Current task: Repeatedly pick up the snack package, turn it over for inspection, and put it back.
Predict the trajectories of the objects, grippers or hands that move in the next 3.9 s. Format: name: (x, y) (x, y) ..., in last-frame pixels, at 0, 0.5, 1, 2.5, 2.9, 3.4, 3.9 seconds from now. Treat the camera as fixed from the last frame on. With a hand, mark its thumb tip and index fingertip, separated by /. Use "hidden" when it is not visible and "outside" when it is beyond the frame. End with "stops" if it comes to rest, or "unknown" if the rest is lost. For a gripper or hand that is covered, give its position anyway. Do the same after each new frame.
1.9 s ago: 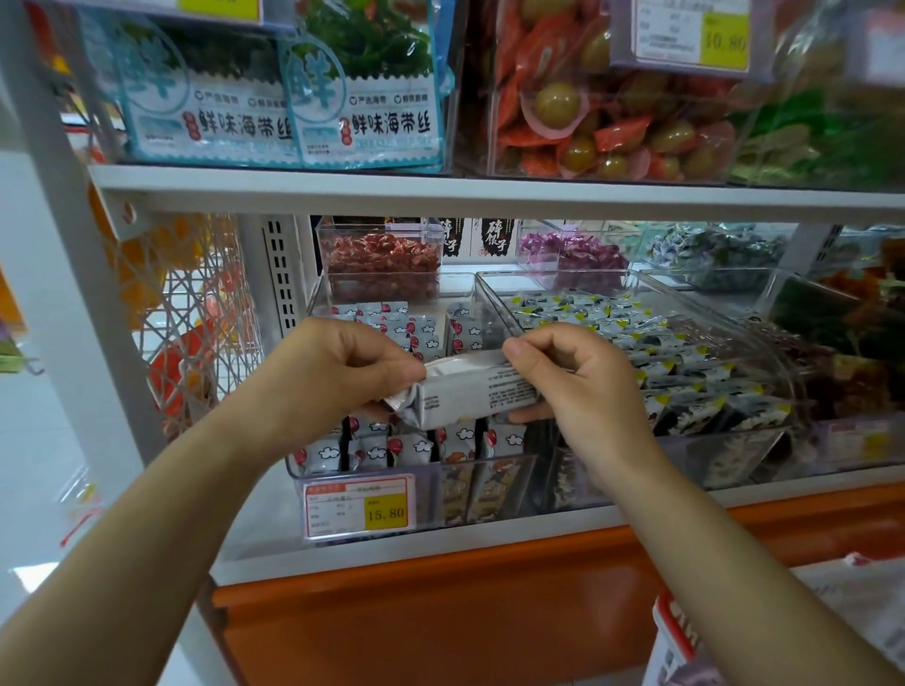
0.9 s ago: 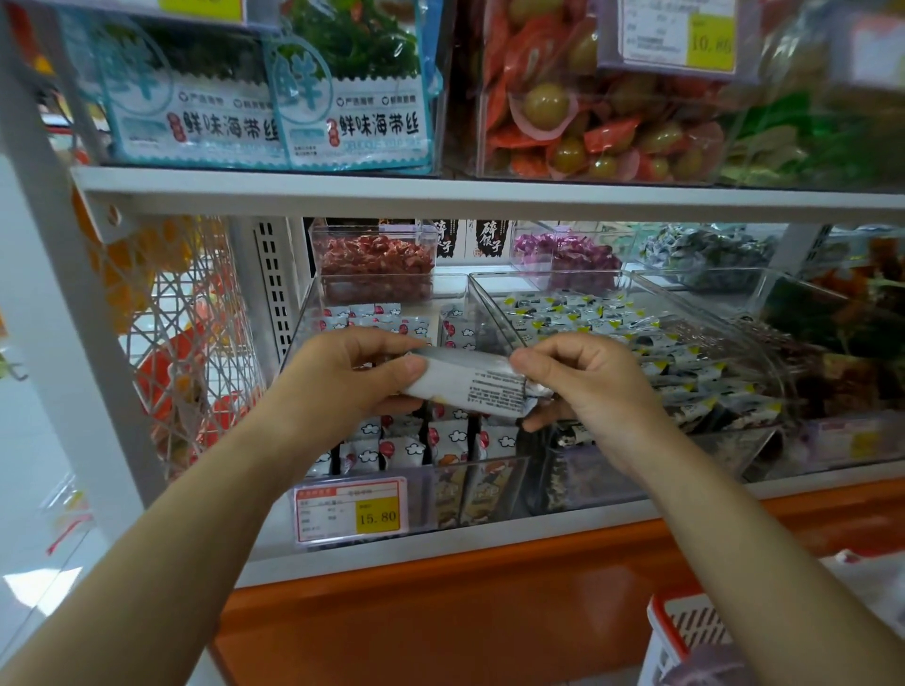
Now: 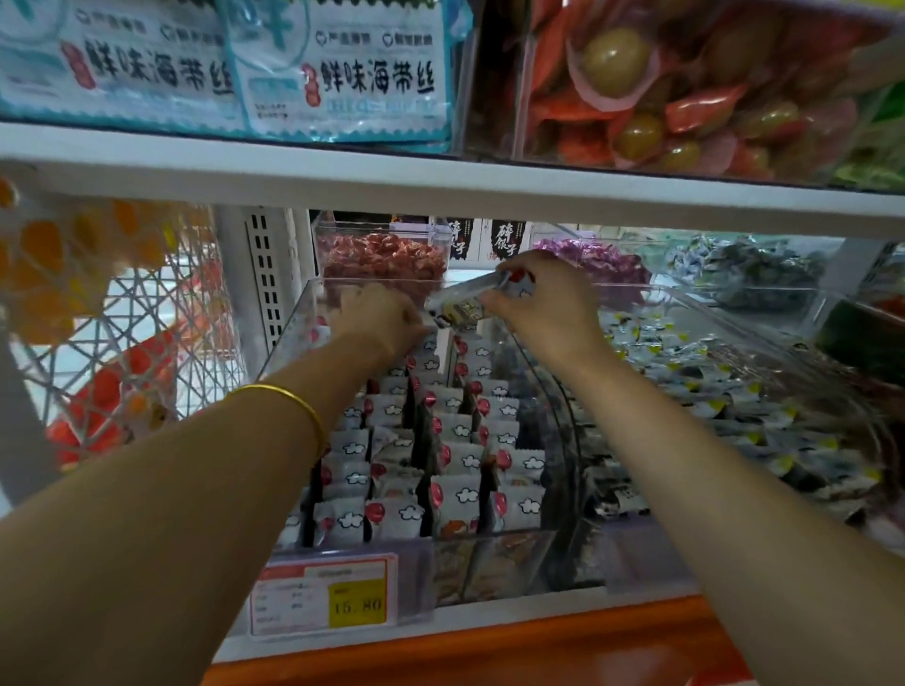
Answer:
white cartoon snack packet: (474, 297) (436, 297) (415, 289) (432, 303) (415, 301) (406, 392) (390, 432)
left hand: (432, 330)/(420, 330) (421, 320)/(406, 337) (399, 343)/(400, 332) (414, 361)/(407, 350) (395, 358)/(377, 362) (393, 433)/(384, 346) (427, 449)/(430, 391)
right hand: (480, 285)/(492, 267) (441, 295)/(447, 272) (418, 287)/(420, 273) (444, 303)/(433, 286) (432, 281)/(428, 285) (473, 336)/(472, 334) (438, 418)/(442, 408)

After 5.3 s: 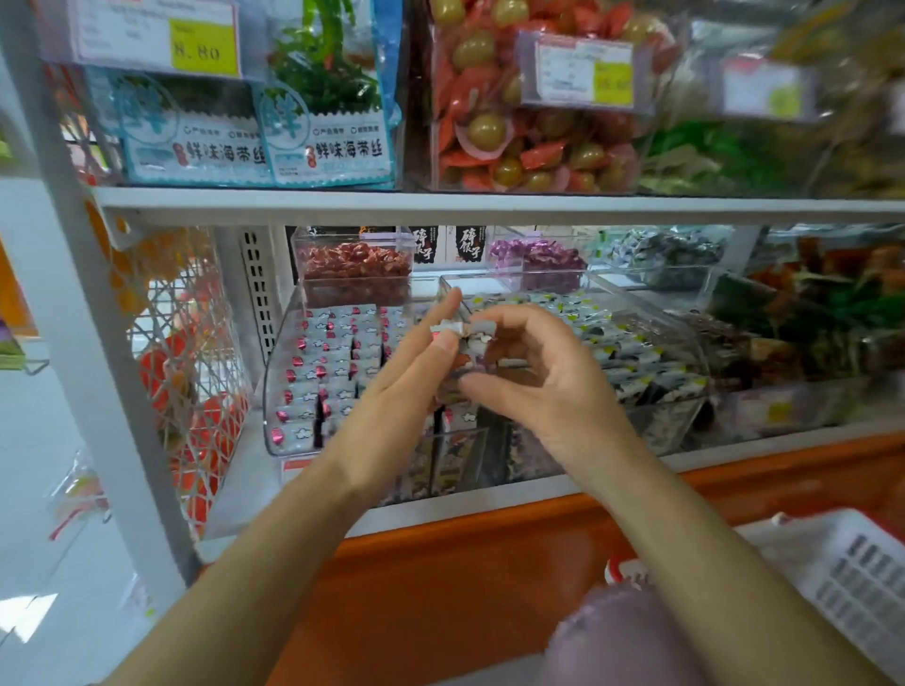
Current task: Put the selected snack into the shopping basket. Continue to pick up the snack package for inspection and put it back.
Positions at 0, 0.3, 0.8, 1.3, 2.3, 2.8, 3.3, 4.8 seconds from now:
white cartoon snack packet: (464, 347) (753, 447) outside outside hidden hidden hidden hidden
white cartoon snack packet: (454, 444) (454, 444) (454, 444) (454, 444) (456, 443) (481, 358) (425, 353) (413, 368)
left hand: (464, 322)/(469, 275) (693, 397)/(661, 357) (726, 527)/(714, 494) (729, 510)/(720, 488) (417, 389)/(421, 371) (404, 364)/(413, 348) (367, 349)/(391, 367) (361, 358)/(377, 336)
right hand: (452, 377)/(467, 327) (734, 399)/(729, 392) outside (765, 637)/(757, 640) (443, 407)/(445, 397) (505, 299)/(504, 314) (479, 329)/(470, 341) (436, 354)/(419, 352)

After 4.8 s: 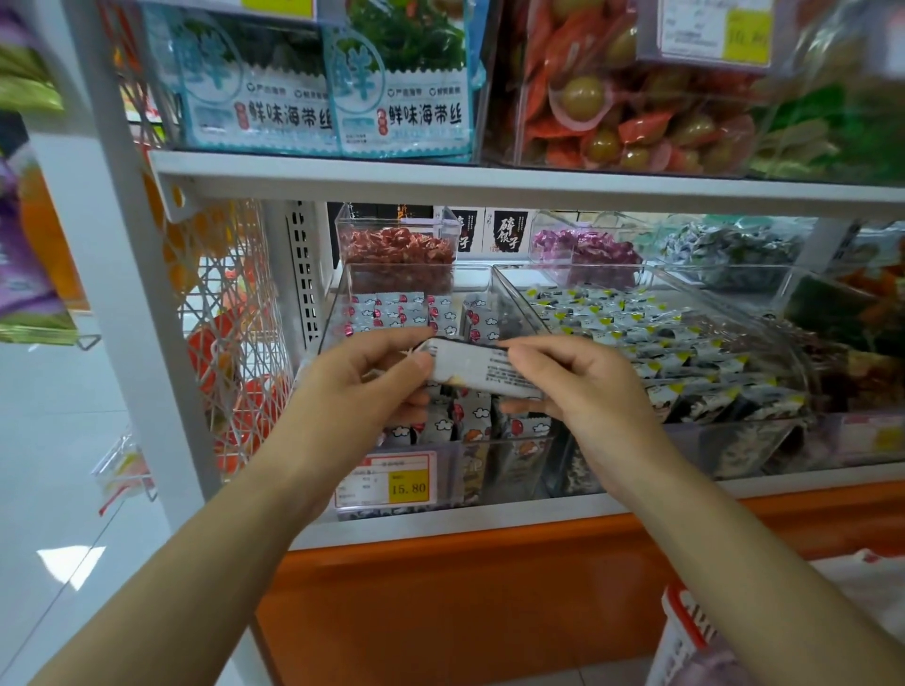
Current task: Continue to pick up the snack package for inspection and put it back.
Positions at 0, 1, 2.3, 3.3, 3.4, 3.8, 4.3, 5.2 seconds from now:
white cartoon snack packet: (478, 368) (462, 406) (494, 360) (529, 409) (520, 417) (517, 451) stops
white cartoon snack packet: hidden hidden hidden hidden hidden (522, 392) (524, 364) (467, 334)
left hand: (422, 353)/(439, 329) (443, 366)/(443, 397) (442, 340)/(462, 339) (482, 406)/(505, 374) (478, 408)/(498, 375) (458, 403)/(483, 375) (440, 368)/(473, 346) (400, 328)/(402, 336)
right hand: (505, 353)/(489, 350) (490, 358)/(479, 379) (534, 389)/(512, 334) (508, 390)/(517, 345) (493, 404)/(508, 354) (529, 367)/(505, 365) (526, 311)/(529, 314) (533, 351)/(516, 336)

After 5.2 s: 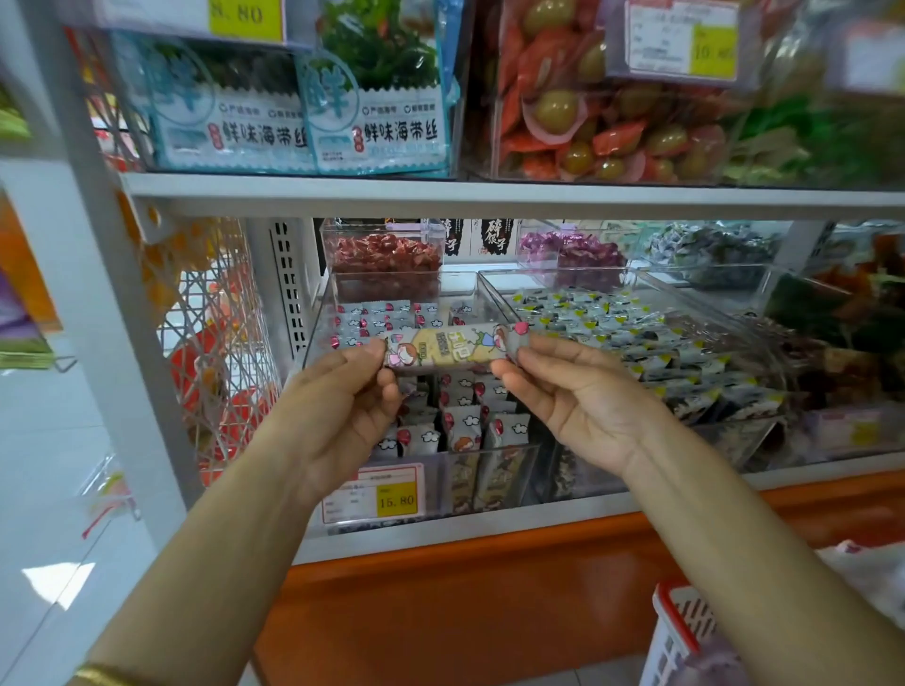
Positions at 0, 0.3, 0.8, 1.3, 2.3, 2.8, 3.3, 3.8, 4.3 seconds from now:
white cartoon snack packet: (450, 347) (446, 349) (455, 370) (473, 389) (569, 341) (549, 365) (511, 396) (499, 402) (499, 402)
white cartoon snack packet: hidden hidden hidden hidden hidden hidden hidden (492, 376) (520, 330)
left hand: (384, 341)/(385, 350) (378, 356)/(378, 349) (414, 365)/(403, 348) (437, 372)/(443, 353) (502, 383)/(500, 387) (511, 413)/(484, 383) (501, 413)/(478, 374) (457, 388)/(451, 367) (437, 358)/(447, 344)
right hand: (516, 361)/(499, 346) (514, 355)/(506, 332) (492, 354)/(480, 331) (490, 350)/(491, 376) (573, 307)/(581, 303) (539, 329)/(554, 315) (472, 399)/(486, 377) (479, 363)/(469, 353) (563, 270)/(557, 279)

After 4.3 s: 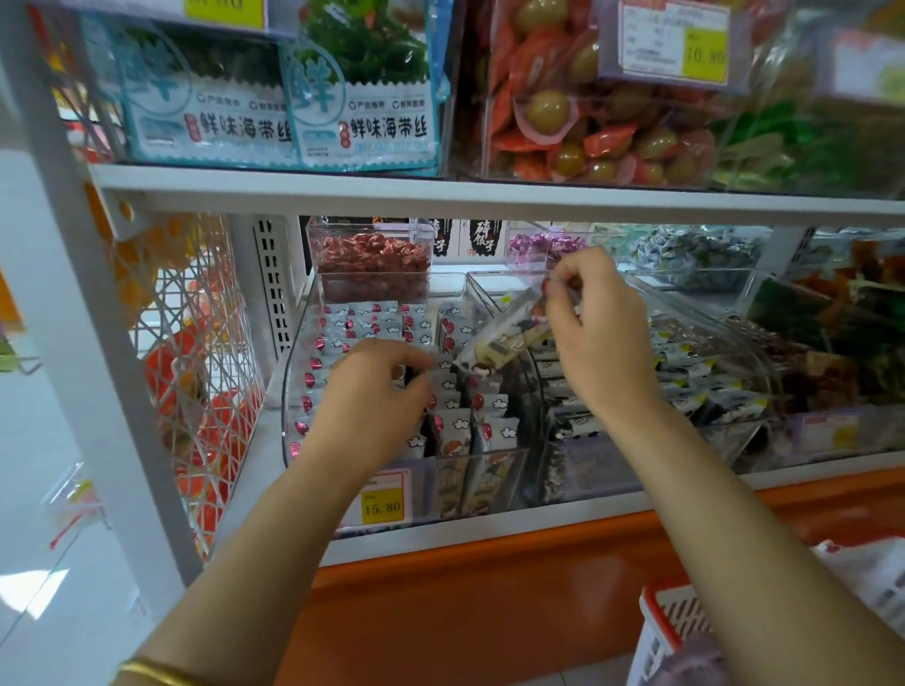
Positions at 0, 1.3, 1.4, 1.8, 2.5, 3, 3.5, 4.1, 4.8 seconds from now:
white cartoon snack packet: (509, 332) (459, 335) (462, 334) (471, 347) (467, 370) (455, 375) (461, 383) (468, 384) (547, 331)
left hand: (425, 361)/(435, 347) (391, 364)/(388, 342) (396, 365)/(390, 337) (404, 363)/(397, 359) (408, 368)/(410, 380) (396, 352)/(407, 378) (434, 374)/(429, 327) (426, 373)/(435, 337) (478, 374)/(462, 352)
right hand: (552, 273)/(547, 282) (523, 355)/(517, 321) (525, 356)/(522, 320) (538, 316)/(533, 333) (497, 346)/(490, 336) (494, 362)/(487, 349) (485, 359)/(488, 370) (514, 366)/(498, 369) (569, 303)/(568, 300)

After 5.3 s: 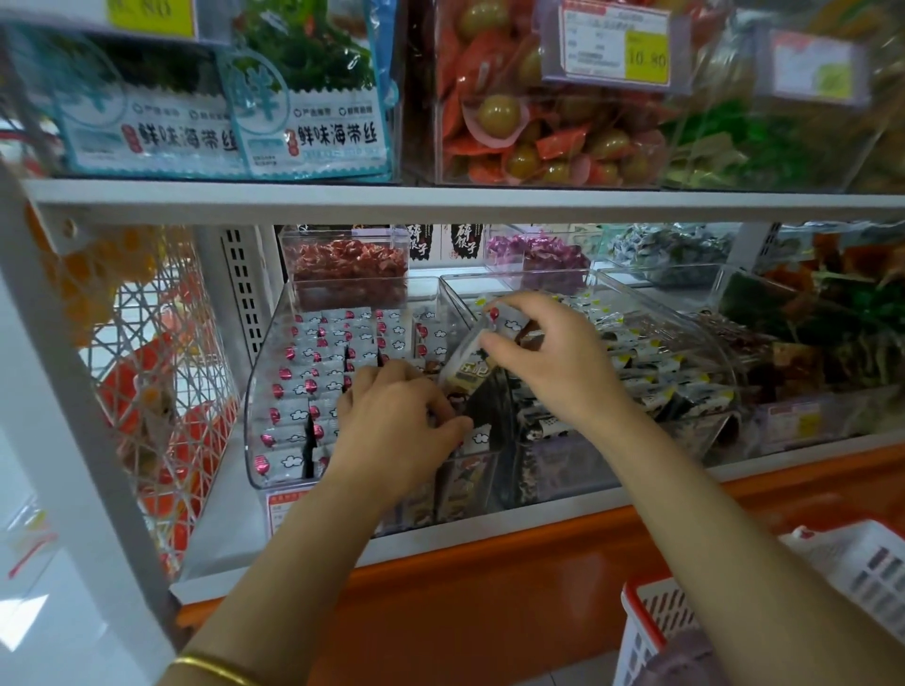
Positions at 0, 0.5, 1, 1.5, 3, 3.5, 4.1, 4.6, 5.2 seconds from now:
white cartoon snack packet: (481, 351) (456, 377) (455, 391) (455, 391) (455, 391) (455, 391) hidden hidden hidden
white cartoon snack packet: hidden hidden (449, 367) (444, 351) (432, 329) (445, 332) (436, 367) (443, 394) (447, 405)
left hand: (473, 411)/(454, 420) (459, 410)/(461, 418) (394, 374)/(408, 384) (385, 369)/(406, 377) (366, 351)/(367, 353) (373, 355)/(375, 344) (399, 358)/(398, 328) (417, 365)/(404, 388) (405, 369)/(402, 396)
right hand: (479, 324)/(485, 293) (443, 377)/(435, 356) (449, 341)/(432, 339) (455, 310)/(451, 313) (509, 349)/(498, 325) (513, 349)/(513, 320) (467, 348)/(458, 331) (463, 353)/(456, 369) (474, 364)/(465, 384)

